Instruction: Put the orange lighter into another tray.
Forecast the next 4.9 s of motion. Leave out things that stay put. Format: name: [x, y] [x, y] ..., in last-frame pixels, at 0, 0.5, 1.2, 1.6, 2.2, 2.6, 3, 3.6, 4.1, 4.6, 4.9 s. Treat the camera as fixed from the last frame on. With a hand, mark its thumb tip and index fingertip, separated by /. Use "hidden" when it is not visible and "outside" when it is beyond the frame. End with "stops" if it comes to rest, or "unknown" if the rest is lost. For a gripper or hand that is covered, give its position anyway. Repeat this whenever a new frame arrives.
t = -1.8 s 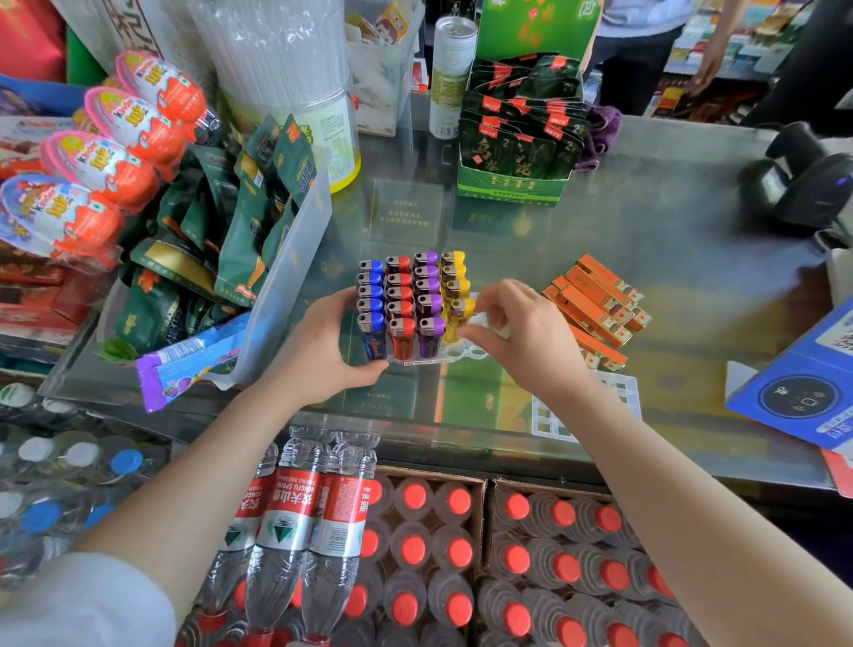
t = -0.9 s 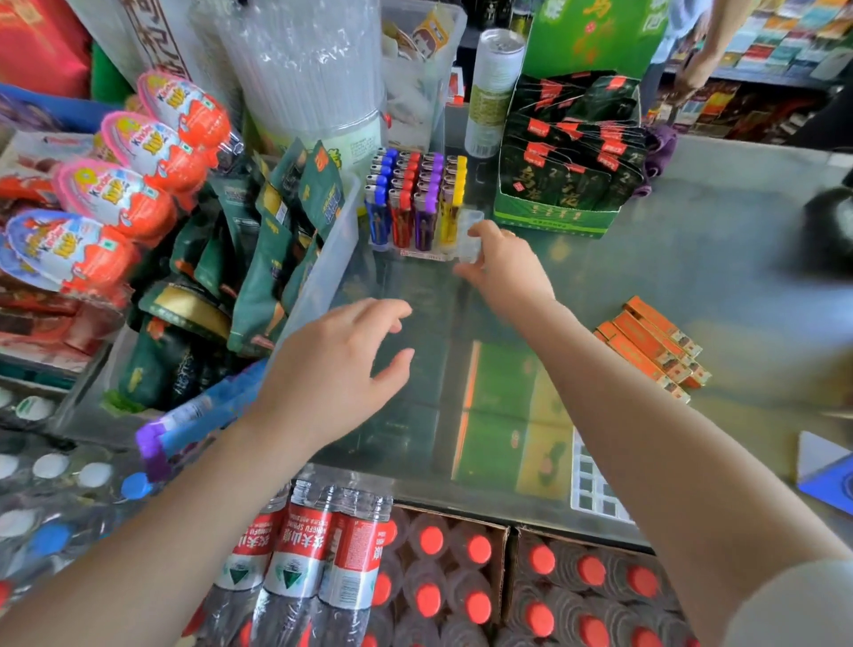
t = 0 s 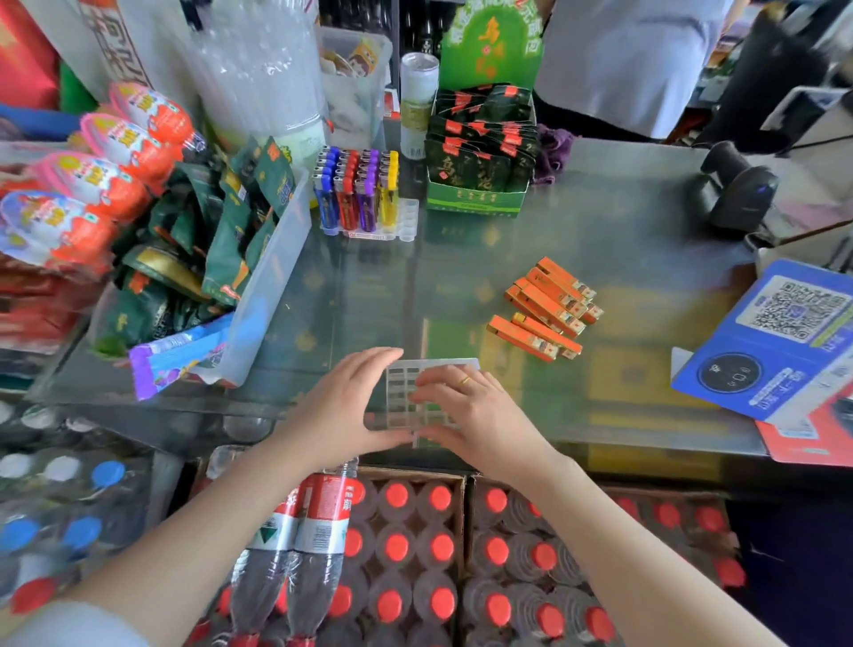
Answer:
clear plastic grid tray: [432, 394] [405, 380] [422, 378] [429, 382] [429, 381] [429, 375] [440, 351] [442, 367] stops
orange lighter: [522, 339] [509, 334] [438, 331] [405, 318] [392, 322] [389, 325] [404, 304] [409, 319] [404, 311] stops
orange lighter: [546, 335] [546, 335] [546, 335] [546, 335] [546, 335] [546, 335] [539, 331] [434, 334] [409, 335] stops
left hand: [422, 435]/[405, 344] [382, 423]/[358, 330] [400, 410]/[391, 323] [406, 416]/[397, 331] [407, 410]/[396, 333] [413, 409]/[398, 338] [415, 383]/[396, 320] [421, 402]/[400, 332] stops
right hand: [417, 429]/[415, 403] [517, 334]/[505, 322] [467, 301]/[457, 304] [434, 308]/[418, 297] [403, 309]/[397, 297] [392, 323]/[382, 301] [541, 338]/[543, 324] [435, 342]/[430, 325] [410, 333]/[417, 328] [403, 321]/[419, 280] [392, 326]/[408, 297]

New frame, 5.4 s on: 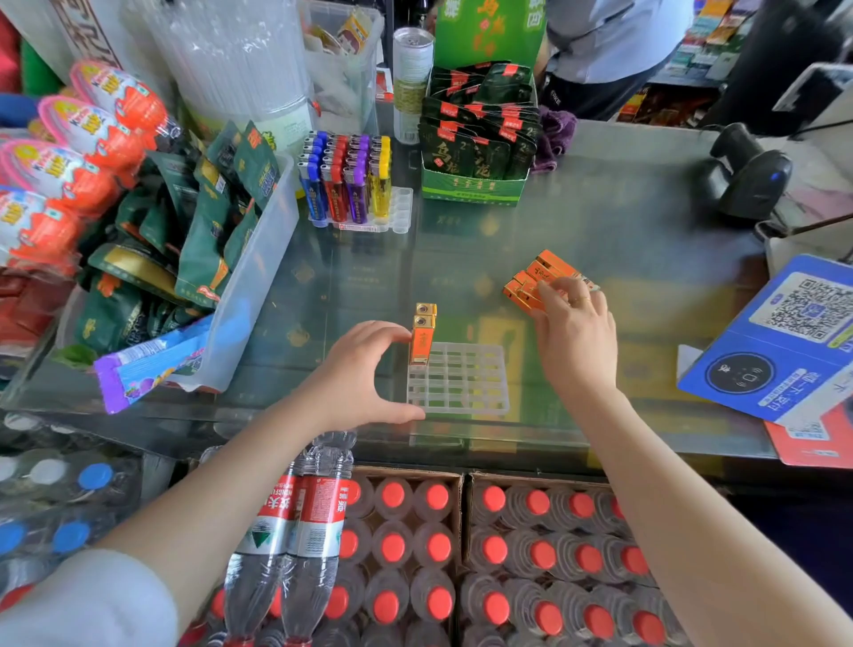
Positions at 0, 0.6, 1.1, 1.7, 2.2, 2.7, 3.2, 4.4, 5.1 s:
orange lighter: [421, 339] [417, 343] [414, 339] [413, 335] [411, 333] [419, 326] [423, 319] stops
orange lighter: [529, 302] [468, 335] [437, 355] [418, 356] [416, 355] [421, 352] [424, 344] stops
orange lighter: [537, 305] [537, 305] [537, 305] [537, 305] [537, 305] [528, 303] [500, 301] [469, 304] [444, 310]
left hand: [431, 414]/[419, 337] [427, 417]/[415, 336] [425, 415]/[411, 332] [425, 413]/[415, 333] [426, 413]/[416, 333] [428, 410]/[418, 322] [431, 401]/[421, 318] stops
right hand: [544, 309]/[547, 284] [466, 339]/[451, 322] [417, 363]/[432, 349] [437, 346]/[430, 324] [421, 360]/[434, 347] [536, 319]/[545, 305] [501, 324]/[503, 311] [474, 311]/[472, 297] [442, 324]/[458, 313]

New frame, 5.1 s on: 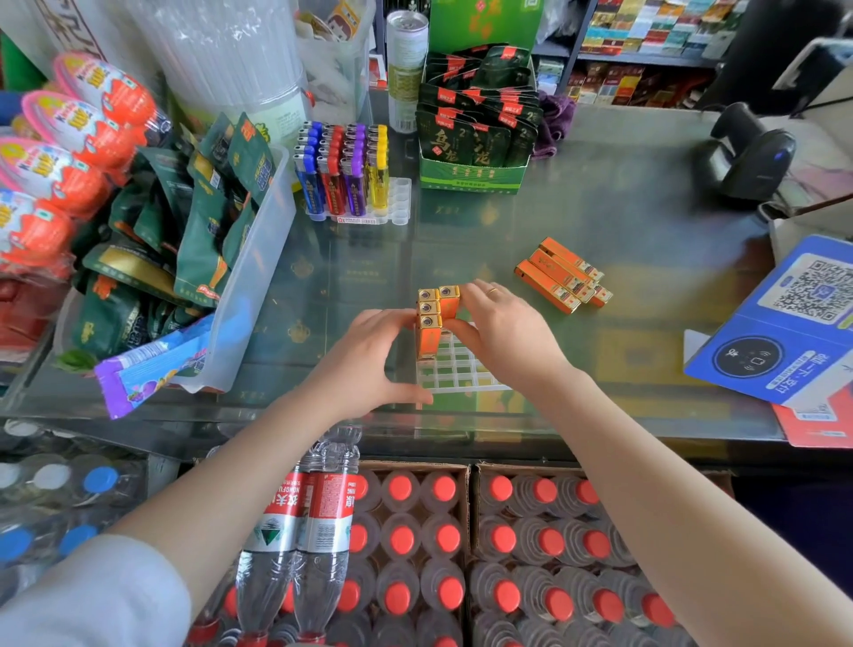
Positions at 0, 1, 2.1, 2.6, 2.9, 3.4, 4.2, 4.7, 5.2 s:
orange lighter: [428, 299] [427, 299] [428, 298] [427, 297] [428, 298] [432, 293] [414, 303] [408, 303] [409, 297]
orange lighter: [428, 312] [426, 312] [428, 311] [427, 311] [427, 311] [432, 306] [416, 316] [409, 315] [411, 309]
orange lighter: [428, 337] [427, 337] [429, 335] [428, 336] [429, 336] [431, 331] [418, 341] [411, 341] [413, 336]
orange lighter: [449, 303] [450, 308] [450, 305] [450, 294] [451, 296] [456, 290] [437, 299] [429, 301] [429, 294]
orange lighter: [548, 287] [513, 293] [464, 319] [451, 315] [450, 320] [454, 315] [439, 324] [432, 325] [432, 316]
orange lighter: [560, 276] [560, 276] [560, 276] [560, 276] [560, 276] [541, 281] [506, 308] [469, 330] [441, 333]
left hand: [439, 393]/[432, 313] [436, 394]/[430, 315] [437, 394]/[426, 313] [438, 393]/[427, 312] [437, 392]/[431, 312] [440, 385]/[433, 305] [430, 395]/[416, 320] [423, 397]/[408, 322] [425, 393]/[407, 318]
right hand: [447, 317]/[462, 305] [510, 297]/[510, 284] [464, 318]/[465, 304] [454, 325]/[487, 336] [515, 287]/[524, 280] [542, 276]/[546, 275] [514, 279]/[500, 290] [471, 326]/[478, 301] [449, 333]/[458, 301]

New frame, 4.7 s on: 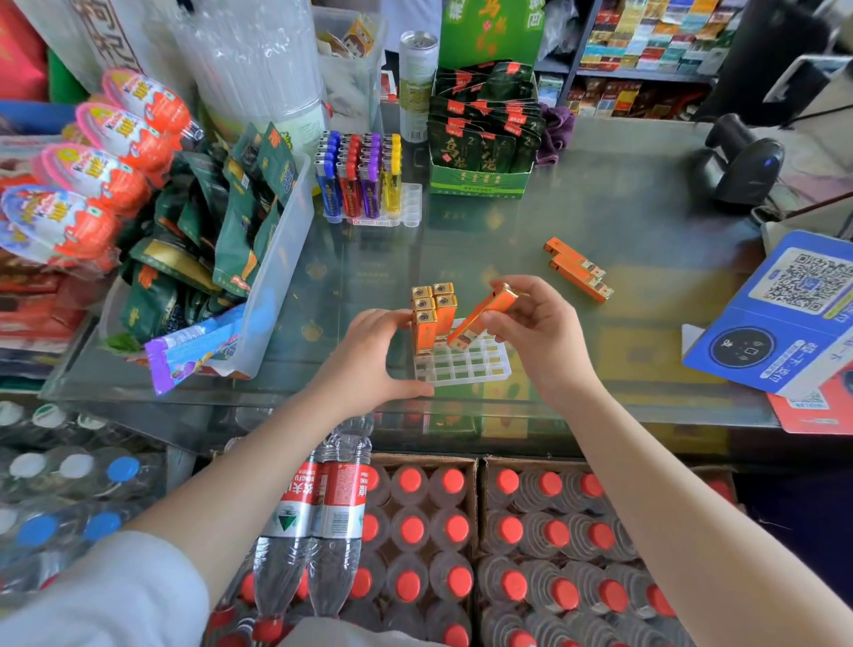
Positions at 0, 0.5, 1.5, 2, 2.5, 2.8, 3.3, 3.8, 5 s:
clear plastic grid tray: [460, 351] [459, 346] [485, 327] [482, 329] [460, 343] [456, 344] [455, 344] [460, 341] [455, 331]
orange lighter: [421, 296] [423, 291] [447, 273] [444, 276] [418, 289] [415, 291] [417, 290] [423, 287] [408, 279]
orange lighter: [422, 308] [424, 303] [447, 285] [445, 288] [420, 301] [418, 303] [420, 301] [425, 298] [411, 289]
orange lighter: [424, 332] [426, 328] [449, 308] [446, 311] [422, 326] [421, 327] [422, 322] [429, 310] [416, 301]
orange lighter: [443, 292] [442, 287] [466, 270] [463, 273] [439, 286] [435, 286] [437, 285] [443, 282] [427, 273]
orange lighter: [445, 315] [445, 308] [467, 282] [464, 285] [440, 297] [438, 297] [441, 296] [447, 293] [431, 285]
orange lighter: [481, 316] [455, 320] [474, 300] [471, 304] [446, 322] [442, 318] [442, 309] [446, 308] [438, 308]
orange lighter: [576, 259] [576, 259] [570, 250] [526, 266] [501, 315] [455, 339] [434, 340] [424, 336] [422, 325]
orange lighter: [581, 279] [581, 279] [581, 279] [581, 279] [581, 279] [581, 279] [581, 279] [581, 279] [479, 330]
left hand: [436, 384]/[421, 315] [437, 380]/[420, 311] [461, 355]/[447, 290] [457, 358]/[445, 292] [441, 378]/[421, 314] [438, 378]/[416, 317] [441, 377]/[422, 316] [443, 372]/[424, 314] [435, 364]/[414, 309]
right hand: [481, 316]/[488, 293] [461, 323]/[469, 293] [564, 259]/[573, 247] [514, 271]/[512, 260] [507, 291]/[491, 287] [462, 321]/[465, 320] [434, 327]/[457, 335] [415, 335]/[452, 341] [479, 315]/[483, 292]

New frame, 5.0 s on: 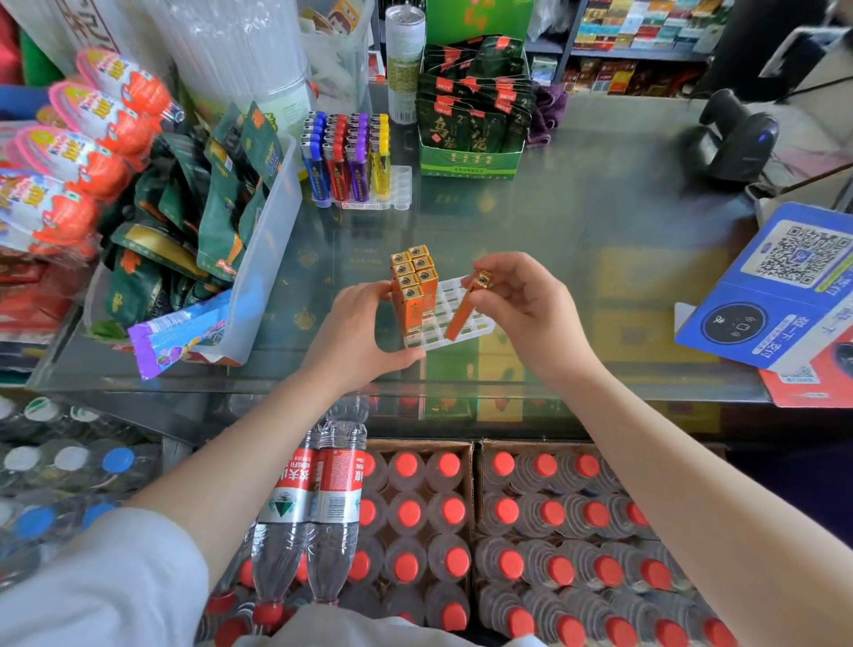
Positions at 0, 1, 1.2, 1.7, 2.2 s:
clear plastic grid tray: [446, 313] [443, 316] [443, 316] [433, 303] [369, 237]
orange lighter: [399, 261] [400, 262] [400, 262] [392, 247] [332, 173]
orange lighter: [401, 272] [403, 273] [403, 272] [393, 257] [332, 182]
orange lighter: [407, 284] [407, 285] [406, 284] [397, 270] [331, 193]
orange lighter: [417, 255] [419, 255] [420, 255] [411, 242] [352, 173]
orange lighter: [421, 267] [423, 266] [423, 265] [413, 254] [351, 182]
orange lighter: [428, 289] [427, 278] [427, 278] [416, 267] [349, 193]
orange lighter: [412, 307] [410, 310] [412, 309] [399, 294] [332, 218]
orange lighter: [467, 307] [430, 307] [434, 301] [420, 290] [350, 219]
left hand: [427, 347]/[405, 293] [417, 346]/[402, 289] [416, 348]/[401, 290] [408, 335]/[398, 285] [345, 245]/[337, 208]
right hand: [469, 295]/[473, 271] [417, 302]/[441, 295] [425, 300]/[445, 280] [456, 330]/[464, 294] [388, 261]/[409, 241]

